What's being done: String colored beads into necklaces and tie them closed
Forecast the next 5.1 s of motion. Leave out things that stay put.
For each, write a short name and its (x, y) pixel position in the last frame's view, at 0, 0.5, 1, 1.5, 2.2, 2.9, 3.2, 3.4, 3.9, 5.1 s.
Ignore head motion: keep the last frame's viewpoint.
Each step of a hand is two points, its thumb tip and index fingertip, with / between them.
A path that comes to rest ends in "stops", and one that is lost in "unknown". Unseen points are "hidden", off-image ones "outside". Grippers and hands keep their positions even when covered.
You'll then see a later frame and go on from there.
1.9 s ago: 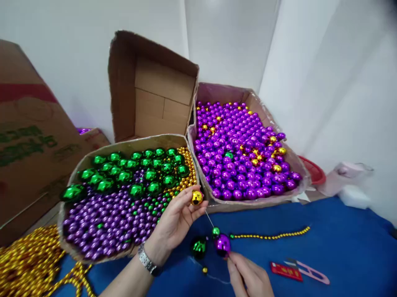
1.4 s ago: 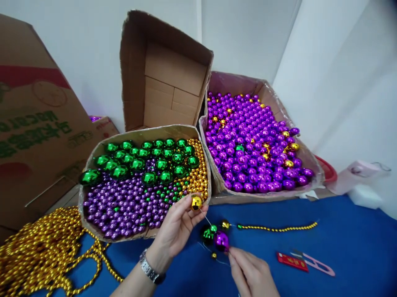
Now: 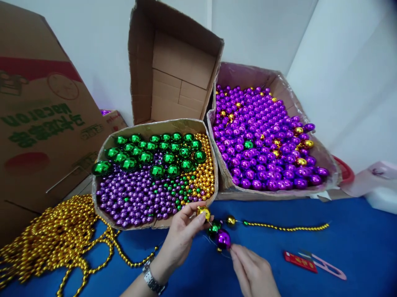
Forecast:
beading needle: (212, 225) (215, 229) (221, 230) (225, 223) (224, 229) (217, 232) (216, 233) (216, 233) (216, 235) hidden
large gold bead: (204, 214) (207, 218) (214, 220) (221, 218) (217, 219) (210, 222) (208, 224) (208, 224) (208, 226) (226, 263)
large purple bead: (223, 239) (223, 240) (227, 241) (234, 239) (234, 243) (227, 245) (226, 247) (226, 247) (227, 248) (227, 276)
small green bead: (215, 229) (215, 229) (221, 231) (228, 229) (226, 231) (219, 233) (217, 235) (217, 235) (218, 237) hidden
small lilac bead: hidden hidden hidden hidden (199, 193) (194, 203) (195, 205) (196, 207) (195, 209) hidden
left hand: (205, 214)/(206, 205) (209, 220)/(209, 208) (209, 220)/(213, 209) (194, 198)/(196, 198) (198, 198)/(201, 192) (193, 201)/(196, 197) (194, 204)/(194, 202) (194, 204)/(193, 202) (194, 206)/(192, 204) (227, 257)/(230, 257)
right hand: (235, 255)/(227, 254) (233, 257)/(226, 252) (236, 247)/(229, 231) (245, 249)/(238, 230) (246, 251)/(237, 233) (239, 255)/(231, 236) (237, 255)/(229, 237) (237, 256)/(229, 238) (239, 257)/(231, 239) (243, 267)/(230, 246)

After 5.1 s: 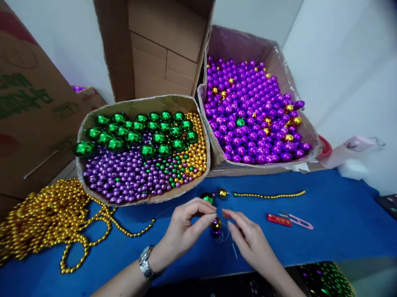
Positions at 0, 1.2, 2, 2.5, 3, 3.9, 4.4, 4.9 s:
beading needle: hidden hidden (215, 201) (208, 211) (212, 211) (213, 212) (213, 214) (203, 198)
large gold bead: (216, 224) hidden (193, 224) stops
large purple bead: (216, 232) hidden (194, 209) stops
extra-large green bead: hidden hidden (185, 176) (187, 182) (200, 196) (200, 198) (202, 201) (213, 210)
left hand: (216, 217)/(219, 217) (196, 212)/(202, 197) (179, 172)/(183, 168) (185, 178)/(185, 173) (202, 200)/(197, 183) (204, 205)/(196, 187) (206, 210)/(199, 190) (162, 189)/(168, 189)
right hand: (230, 227)/(219, 212) (293, 201)/(282, 190) (230, 225)/(221, 221) (225, 234)/(215, 231) (225, 228)/(216, 223) (225, 228)/(217, 225) (224, 229)/(216, 226) (225, 228)/(220, 230)

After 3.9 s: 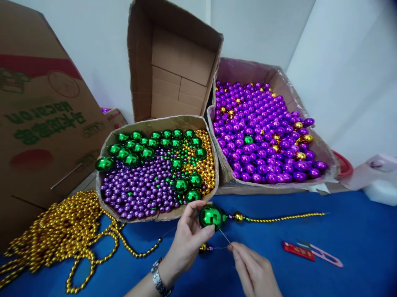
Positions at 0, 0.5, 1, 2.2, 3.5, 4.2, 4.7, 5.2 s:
beading needle: (224, 235) (224, 237) (213, 218) (207, 222) (242, 210) (246, 210) (224, 217) (223, 221)
extra-large green bead: (210, 218) (212, 221) (223, 232) (218, 235) (237, 231) stops
left hand: (214, 227)/(206, 206) (217, 233)/(209, 209) (172, 205)/(177, 205) (198, 209)/(200, 205) (249, 179)/(256, 188) (268, 162)/(270, 155) (203, 185)/(207, 182) (204, 192)/(209, 188)
right hand: (237, 255)/(228, 251) (236, 256)/(226, 251) (237, 255)/(231, 257) (235, 255)/(228, 259) (251, 234)/(240, 237) (253, 233)/(238, 234) (241, 245)/(230, 241) (239, 247)/(229, 241)

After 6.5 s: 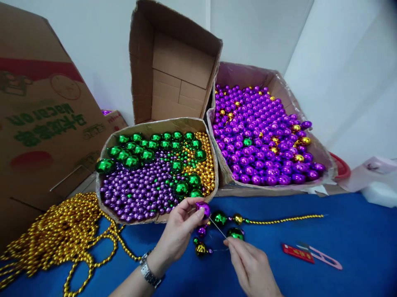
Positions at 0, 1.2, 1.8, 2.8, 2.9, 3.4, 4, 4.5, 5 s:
beading needle: (217, 228) (211, 216) (213, 218) (210, 215) (211, 214) (213, 215) (212, 216) (219, 210) (215, 212)
large purple bead: (204, 210) (223, 233) (225, 234) (221, 230) (222, 230) (224, 232) (223, 233) (230, 229) (227, 232)
small green bead: hidden hidden hidden hidden hidden hidden hidden (204, 181) (205, 196)
left hand: (204, 210)/(204, 202) (168, 181)/(171, 179) (174, 176)/(173, 178) (204, 173)/(204, 167) (205, 173)/(204, 168) (187, 180)/(189, 180) (200, 176)/(198, 174) (204, 180)/(207, 177) (207, 199)/(209, 192)
right hand: (233, 248)/(223, 244) (232, 250)/(226, 253) (235, 250)/(229, 256) (232, 245)/(227, 252) (233, 245)/(227, 250) (233, 247)/(228, 255) (232, 248)/(225, 252) (238, 247)/(232, 249) (236, 249)/(229, 250)

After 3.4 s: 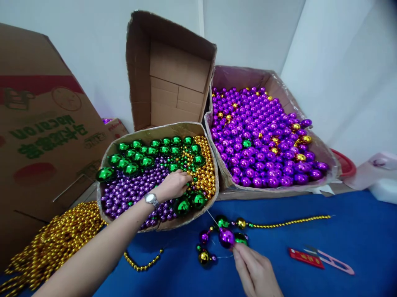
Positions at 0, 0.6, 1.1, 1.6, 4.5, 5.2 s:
beading needle: (215, 221) (214, 222) (220, 216) (216, 218) hidden (213, 214)
small green bead: hidden hidden (204, 186) (205, 202) hidden (218, 222)
large gold bead: hidden hidden hidden hidden (218, 186) (201, 198)
left hand: (188, 186)/(190, 185) (201, 181)/(199, 179) (204, 185)/(207, 182) (207, 206)/(209, 198) (215, 180)/(218, 175) (195, 191)/(206, 196)

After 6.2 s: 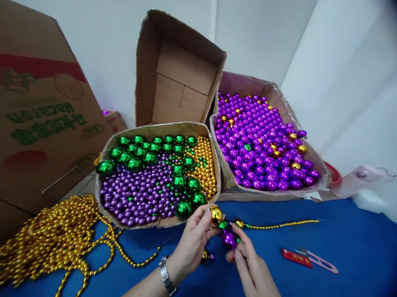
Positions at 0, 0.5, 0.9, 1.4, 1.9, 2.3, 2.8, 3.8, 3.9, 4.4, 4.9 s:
beading needle: (221, 224) (229, 225) (229, 227) (231, 228) (227, 227) (227, 226) (228, 227) (222, 231) stops
large purple bead: (230, 240) (237, 242) (238, 242) (240, 243) (236, 242) (236, 242) (238, 243) (233, 244) stops
small green bead: (223, 225) (231, 229) (231, 229) (233, 230) (228, 229) (229, 229) (230, 229) (223, 232) stops
large gold bead: (215, 215) (225, 218) (224, 218) (225, 218) (220, 218) (221, 218) (222, 218) (214, 222) (212, 223) stops
left hand: (209, 209)/(217, 208) (185, 206)/(187, 197) (167, 206)/(175, 202) (168, 201)/(173, 200) (171, 197)/(175, 193) (173, 196)/(176, 192) (177, 195)/(179, 192) (195, 201)/(198, 197) (200, 204)/(202, 201) stops
right hand: (238, 249)/(235, 227) (245, 250)/(242, 229) (247, 251)/(242, 231) (250, 252)/(245, 231) (246, 251)/(240, 231) (247, 251)/(242, 231) (248, 252)/(242, 232) (243, 254)/(237, 233) stops

